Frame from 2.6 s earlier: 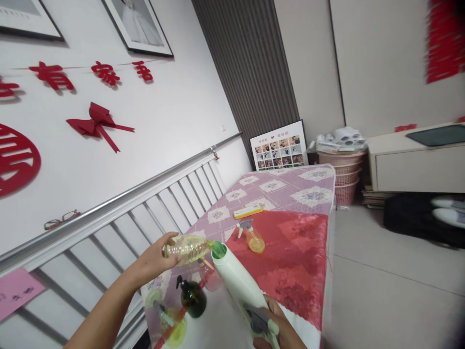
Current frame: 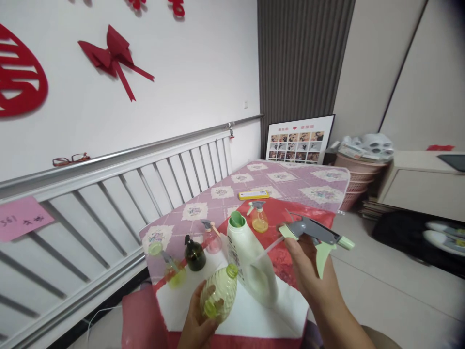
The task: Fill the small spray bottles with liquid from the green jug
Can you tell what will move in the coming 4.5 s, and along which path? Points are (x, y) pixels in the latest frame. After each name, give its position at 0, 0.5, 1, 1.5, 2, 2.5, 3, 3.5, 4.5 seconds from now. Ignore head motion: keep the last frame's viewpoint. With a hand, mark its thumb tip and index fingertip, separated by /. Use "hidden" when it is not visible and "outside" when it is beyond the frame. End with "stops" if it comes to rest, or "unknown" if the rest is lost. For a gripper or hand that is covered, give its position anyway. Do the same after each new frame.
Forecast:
yellow patterned bottle: (219, 294) (225, 299) (221, 299) (217, 307) (198, 316) (195, 307) (189, 278) (190, 274) (192, 275)
gray and green spray head: (314, 235) (254, 248) (240, 257) (225, 266) (190, 289) (205, 289) (193, 258) (194, 253) (197, 252)
left hand: (211, 316)/(204, 283) (215, 324)/(211, 286) (211, 328)/(213, 285) (222, 325)/(211, 288) (216, 332)/(195, 292) (204, 316)/(184, 293) (189, 326)/(187, 302) (194, 330)/(194, 308) (191, 325)/(192, 313)
right hand: (287, 236)/(284, 218) (242, 258)/(239, 240) (230, 270)/(228, 251) (215, 280)/(212, 267) (189, 306)/(186, 279) (191, 323)/(191, 292) (183, 289)/(186, 270) (186, 286)/(190, 260) (194, 293)/(195, 260)

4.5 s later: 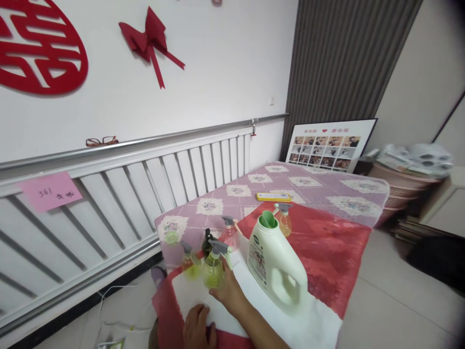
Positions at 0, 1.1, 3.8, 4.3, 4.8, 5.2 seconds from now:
gray and green spray head: (219, 249) (213, 253) (207, 257) stops
yellow ribbed bottle: hidden hidden (293, 226) (297, 225) (284, 271) (262, 343)
gray and green spray head: (282, 207) (282, 207) (288, 210) (301, 209) (285, 246) (264, 298)
right hand: (213, 290)/(216, 257) (210, 282)/(211, 253) (293, 229)/(301, 219) (295, 217)/(298, 214) unknown

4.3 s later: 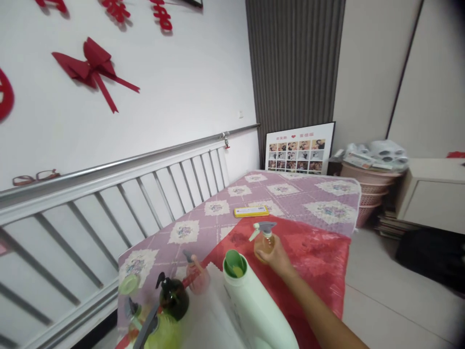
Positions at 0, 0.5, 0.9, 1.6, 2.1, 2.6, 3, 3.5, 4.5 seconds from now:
yellow ribbed bottle: (264, 248) (241, 322) outside outside outside outside outside outside outside
gray and green spray head: (264, 229) (236, 293) outside outside outside outside outside outside outside

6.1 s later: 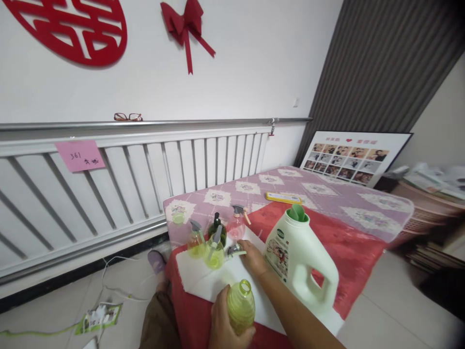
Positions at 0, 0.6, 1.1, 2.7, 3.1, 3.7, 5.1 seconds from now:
pale green jug: (300, 260) (300, 260) (301, 264) hidden hidden (293, 290) (290, 290)
yellow ribbed bottle: (241, 305) (239, 307) (236, 307) (248, 227) (252, 224) (253, 220) (256, 220)
left hand: (243, 331)/(227, 288) (242, 327)/(225, 288) (243, 320)/(223, 285) (240, 240)/(244, 206) (239, 232)/(251, 205) (239, 227)/(255, 203) (240, 223)/(260, 202)

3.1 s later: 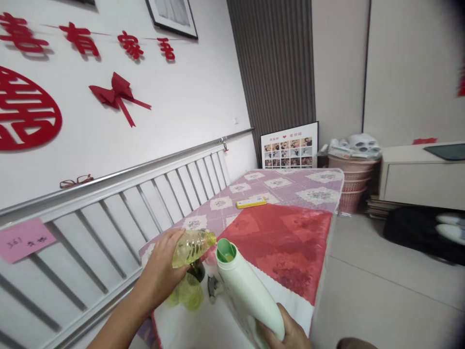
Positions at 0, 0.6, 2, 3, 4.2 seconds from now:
left hand: (183, 260)/(186, 231) (183, 255)/(188, 228) (182, 250)/(192, 225) stops

